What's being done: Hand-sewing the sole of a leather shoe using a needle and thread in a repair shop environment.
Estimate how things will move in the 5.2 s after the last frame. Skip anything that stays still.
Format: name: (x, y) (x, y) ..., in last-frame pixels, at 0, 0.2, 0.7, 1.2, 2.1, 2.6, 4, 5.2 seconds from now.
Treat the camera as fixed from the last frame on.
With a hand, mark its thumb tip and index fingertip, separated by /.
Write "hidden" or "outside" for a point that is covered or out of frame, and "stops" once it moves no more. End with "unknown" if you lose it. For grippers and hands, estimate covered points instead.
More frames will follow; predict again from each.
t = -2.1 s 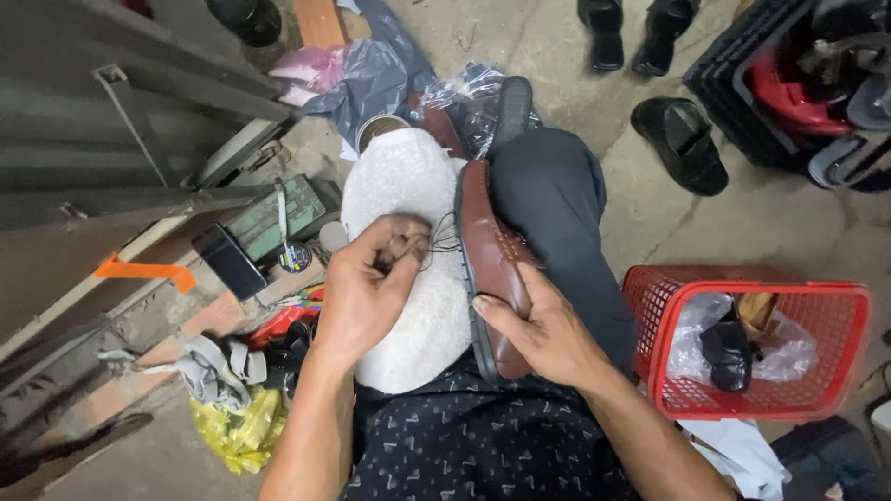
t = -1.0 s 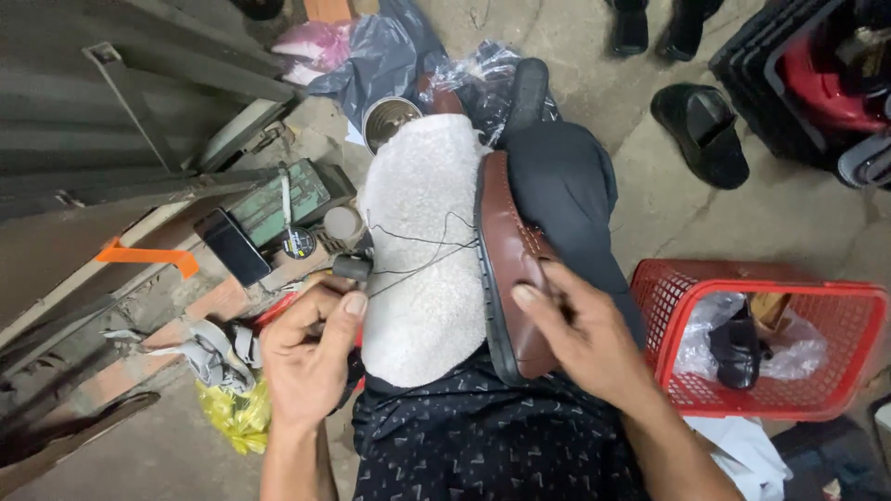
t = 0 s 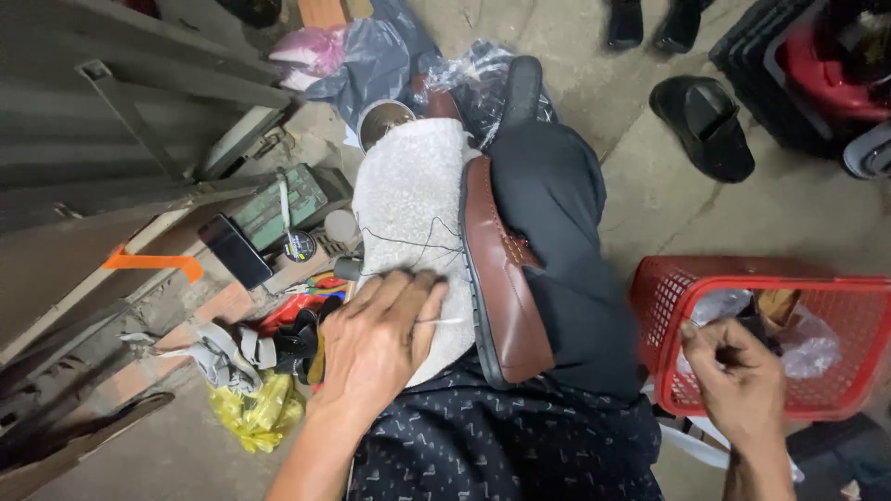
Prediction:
brown leather loafer: (503, 270) (503, 270) (502, 264) (511, 267) (510, 264) (506, 265) (526, 268) (518, 256)
sewing awl needle: (432, 321) (451, 299) (330, 303) (240, 306) (462, 289) (423, 271) (466, 270) (463, 252)
black thread: (434, 244) (454, 237) (427, 255) (416, 252) (453, 248) hidden (435, 252) hidden
left hand: (447, 291)/(432, 284) (432, 253)/(438, 221) (326, 339)/(331, 350) (259, 305)/(255, 296) (441, 283)/(464, 255) (442, 269)/(442, 248) (430, 306)/(460, 271) (448, 287)/(487, 246)
right hand: (685, 333)/(697, 364) (658, 336)/(665, 322) (544, 306)/(532, 267) (629, 336)/(643, 358) (672, 276)/(669, 295) (573, 333)/(563, 289) (535, 298)/(527, 263) (507, 291)/(499, 277)

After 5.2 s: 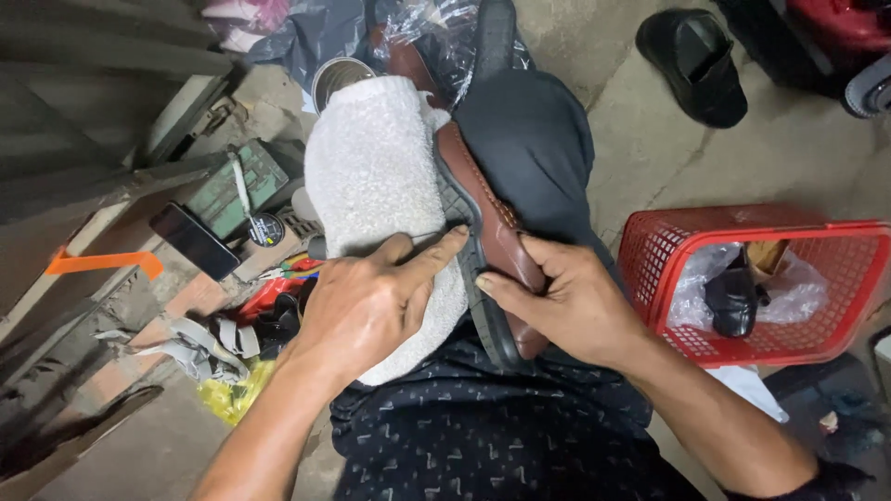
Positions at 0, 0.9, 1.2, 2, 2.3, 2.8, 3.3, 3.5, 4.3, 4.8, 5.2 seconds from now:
brown leather loafer: (493, 244) (494, 248) (491, 252) (445, 268) (459, 264) (487, 262) (481, 256) (481, 258) (486, 260) (486, 261) (500, 257)
sewing awl needle: (434, 239) hidden hidden (384, 235) (388, 239) (413, 241) (419, 231) (418, 231) (399, 243) (388, 250) (359, 276)
left hand: (420, 279)/(460, 230) (417, 291)/(471, 233) (428, 287)/(476, 237) (360, 243)/(376, 236) (367, 250)/(381, 239) (399, 259)/(403, 247) (378, 242)/(420, 239) (363, 237)/(420, 235) (399, 256)/(414, 250) (410, 274)/(347, 275) (383, 291)/(342, 304)
right hand: (485, 281)/(475, 265) (486, 288)/(513, 297) (488, 295)/(520, 302) (520, 269)/(522, 236) (585, 347)/(573, 331) (529, 289)/(502, 267) (492, 276)/(469, 244) (479, 278)/(462, 253) (486, 281)/(472, 271) (512, 269)/(489, 245) (595, 288)/(567, 280)

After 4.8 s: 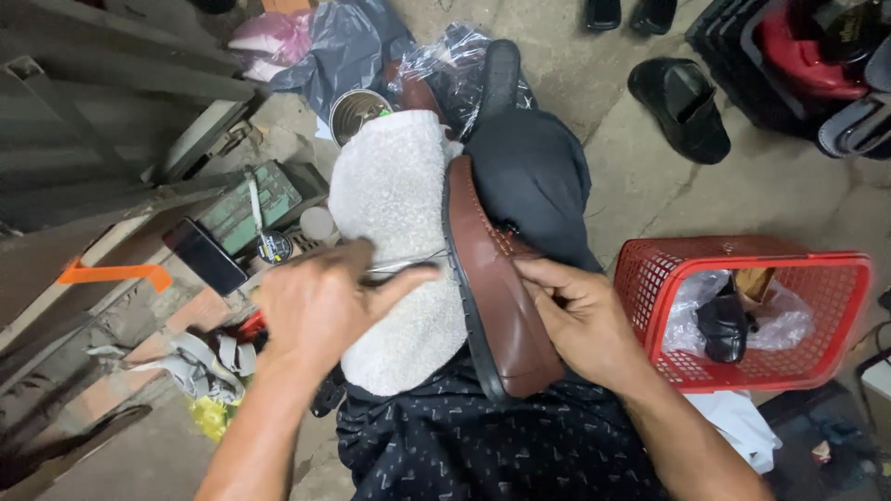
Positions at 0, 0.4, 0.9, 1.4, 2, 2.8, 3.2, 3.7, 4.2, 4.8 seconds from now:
brown leather loafer: (496, 278) (508, 275) (497, 279) (496, 274) (502, 268) (513, 272) (513, 272) (504, 266) (513, 264) (514, 261)
sewing awl needle: (406, 264) (377, 289) (409, 269) (388, 294) (361, 326) (444, 304) (427, 281) (114, 416) (287, 348) (449, 284)
black thread: (426, 256) (410, 262) (437, 251) (412, 286) (415, 272) (443, 273) (442, 246) (411, 263) (404, 265) (361, 279)
left hand: (428, 286)/(366, 287) (400, 303)/(358, 316) (419, 279)/(422, 257) (429, 318)/(409, 354) (368, 284)/(368, 295) (446, 288)/(431, 270) (442, 273)/(447, 266) (188, 376)/(198, 391) (249, 312)/(239, 306) (442, 279)/(461, 249)
right hand: (521, 285)/(501, 262) (598, 306)/(571, 298) (500, 407)/(563, 277) (480, 357)/(527, 260) (561, 298)/(557, 262) (643, 343)/(669, 375) (631, 334)/(634, 306) (541, 307)/(523, 282) (653, 323)/(637, 321) (661, 247)/(665, 272)

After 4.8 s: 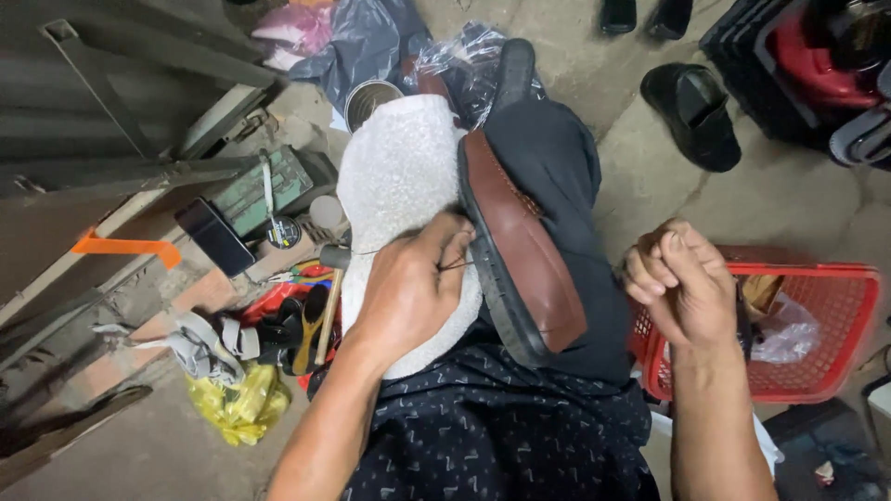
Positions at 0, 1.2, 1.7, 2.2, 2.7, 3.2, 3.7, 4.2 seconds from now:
brown leather loafer: (519, 250) (536, 247) (538, 255) (536, 256) (489, 240) (493, 234) (498, 228) (499, 227)
sewing awl needle: (454, 264) (460, 302) (523, 283) (525, 282) (453, 243) (467, 229) hidden hidden
black thread: (368, 252) (424, 253) (424, 253) (424, 253) hidden hidden hidden hidden
left hand: (447, 259)/(467, 231) (435, 351)/(444, 306) (469, 330)/(503, 294) (469, 325)/(505, 292) (411, 285)/(440, 256) (421, 263)/(460, 228) (440, 259)/(485, 221) (443, 253)/(483, 219)
right hand: (666, 237)/(670, 263) (591, 321)/(597, 269) (588, 323)/(577, 272) (582, 325)/(573, 276) (500, 296)/(493, 264) (484, 280)/(496, 288) (498, 270)/(510, 272) (490, 284)/(499, 270)

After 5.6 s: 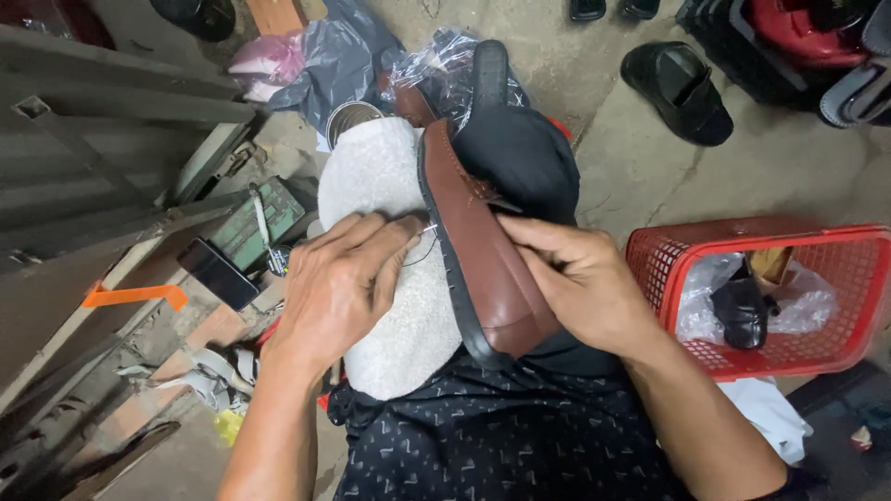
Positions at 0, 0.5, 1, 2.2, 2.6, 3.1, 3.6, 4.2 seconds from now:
brown leather loafer: (482, 248) (474, 247) (477, 246) (483, 255) (483, 255) (483, 255) (468, 253) (466, 257)
sewing awl needle: (426, 228) (428, 229) (429, 227) (366, 269) (387, 276) (348, 344) (361, 327) hidden
black thread: (420, 253) (421, 252) (425, 248) (410, 261) (420, 260) (392, 277) (408, 276) (404, 302)
left hand: (404, 241)/(417, 227) (398, 240)/(420, 224) (418, 234)/(418, 231) (357, 277)/(366, 310) (401, 284)/(375, 313) (407, 346)/(367, 348) (402, 322)/(410, 315) (399, 374)/(380, 419)
right hand: (513, 247)/(487, 219) (486, 254)/(464, 237) (485, 270)/(473, 244) (648, 298)/(622, 297) (523, 319)/(509, 283) (418, 249)/(436, 259) (455, 390)/(494, 259) (459, 384)/(497, 264)

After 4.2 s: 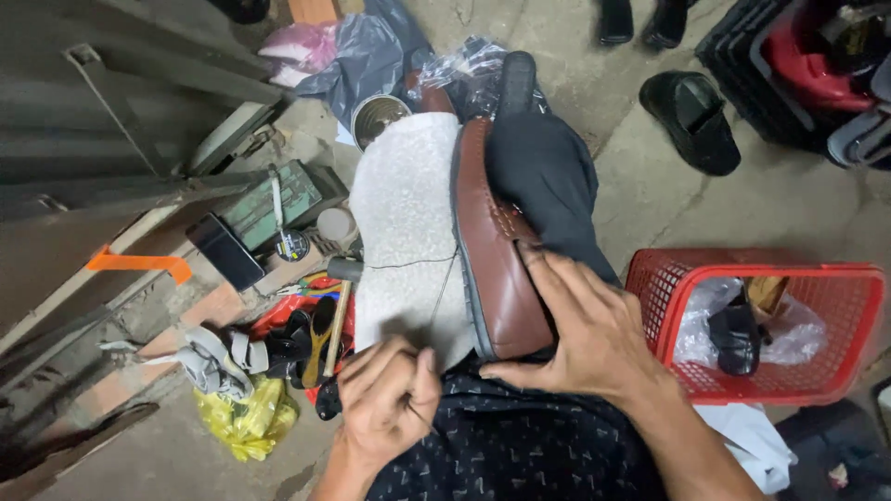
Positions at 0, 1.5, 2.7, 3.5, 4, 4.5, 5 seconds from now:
brown leather loafer: (496, 242) (548, 246) (528, 242) (539, 237) (559, 223) (544, 230) (526, 223)
sewing awl needle: hidden (489, 277) (170, 347) (450, 282) (490, 277) (486, 276) (293, 171)
black thread: (445, 273) (498, 222) (429, 227) (387, 249) (398, 253) (395, 251) hidden
left hand: (428, 348)/(404, 392) (498, 235)/(500, 224) (236, 293)/(235, 287) (450, 271)/(480, 249) (484, 254)/(483, 281) (497, 253)/(520, 228) (316, 207)/(325, 184)
right hand: (479, 368)/(528, 250) (611, 282)/(605, 280) (576, 275)/(560, 229) (694, 231)/(678, 264) (683, 188)/(687, 223) (643, 209)/(631, 236) (586, 286)/(588, 254)

